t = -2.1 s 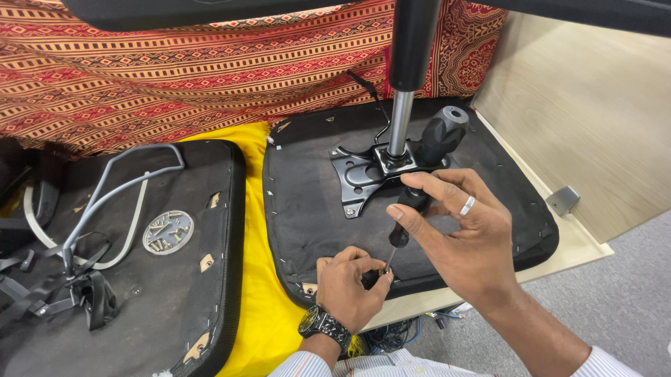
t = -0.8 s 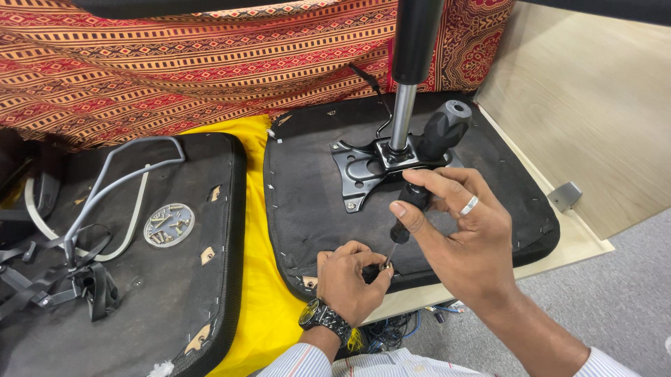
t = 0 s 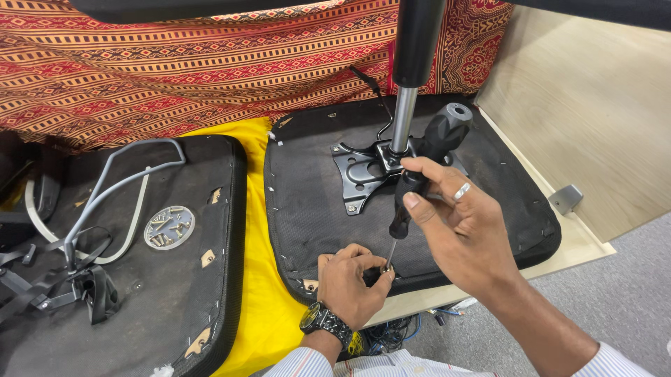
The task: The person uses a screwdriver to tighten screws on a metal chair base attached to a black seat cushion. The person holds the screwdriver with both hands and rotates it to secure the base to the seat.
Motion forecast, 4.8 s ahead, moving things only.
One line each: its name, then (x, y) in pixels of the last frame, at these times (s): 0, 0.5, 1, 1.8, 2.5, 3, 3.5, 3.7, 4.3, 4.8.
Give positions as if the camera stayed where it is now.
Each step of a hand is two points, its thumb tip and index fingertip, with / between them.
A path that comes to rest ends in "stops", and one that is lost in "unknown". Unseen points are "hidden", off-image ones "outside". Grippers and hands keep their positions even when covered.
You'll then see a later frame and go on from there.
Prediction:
right hand: (404, 202)/(403, 163) (406, 204)/(405, 167) (405, 207)/(404, 174) (413, 205)/(407, 168) (396, 215)/(398, 172) (403, 207)/(406, 169) (406, 202)/(408, 165) (401, 209)/(406, 175) (387, 212)/(396, 177) (393, 209)/(400, 176)

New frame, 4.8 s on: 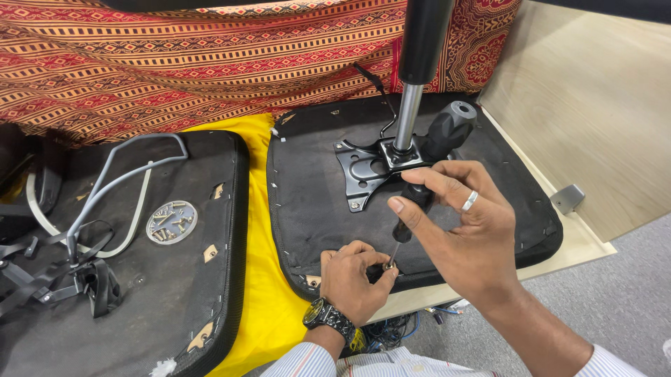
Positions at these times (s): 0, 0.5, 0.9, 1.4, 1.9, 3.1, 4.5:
right hand: (399, 205)/(407, 172) (408, 199)/(409, 160) (400, 208)/(411, 167) (406, 207)/(405, 164) (407, 204)/(410, 164) (399, 205)/(408, 169) (410, 193)/(413, 151)

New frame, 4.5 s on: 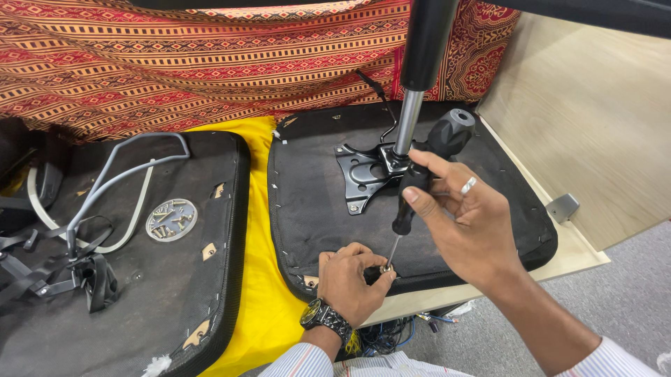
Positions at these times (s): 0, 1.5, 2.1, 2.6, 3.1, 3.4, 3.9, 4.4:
right hand: (410, 194)/(414, 153) (394, 199)/(395, 166) (402, 192)/(401, 157) (405, 192)/(403, 155) (406, 194)/(406, 157) stops

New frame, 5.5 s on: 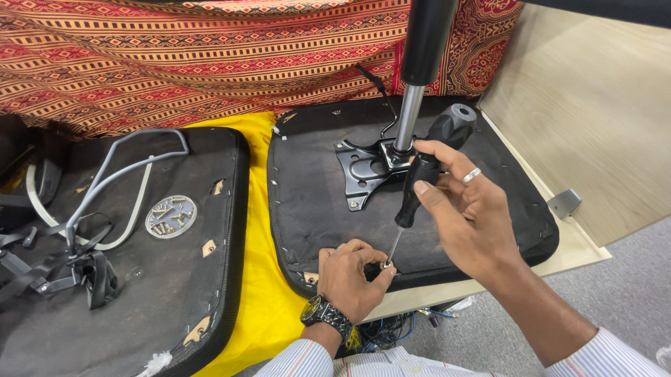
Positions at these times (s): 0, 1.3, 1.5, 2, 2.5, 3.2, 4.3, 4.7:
black-handled screwdriver: (410, 204) (408, 205) (408, 206) (408, 210) (408, 205) (407, 208) (404, 211) (397, 211)
right hand: (415, 191)/(418, 147) (403, 194)/(412, 148) (405, 195)/(412, 149) (397, 196)/(405, 156) (403, 192)/(409, 144) (403, 194)/(407, 148) (388, 193)/(394, 157) (386, 192)/(389, 157)

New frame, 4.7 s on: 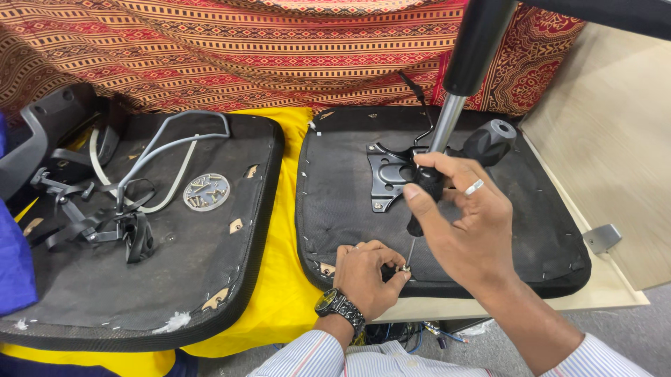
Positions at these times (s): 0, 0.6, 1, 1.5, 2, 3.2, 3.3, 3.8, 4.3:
black-handled screwdriver: (419, 213) (422, 211) (427, 209) (482, 200) (480, 210) (431, 218) stops
right hand: (411, 192)/(418, 159) (414, 191)/(426, 153) (423, 191)/(436, 150) (522, 162)/(543, 140) (518, 176)/(535, 159) (429, 206)/(443, 167) (432, 204)/(443, 166) (431, 198)/(448, 159) (438, 198)/(451, 157)

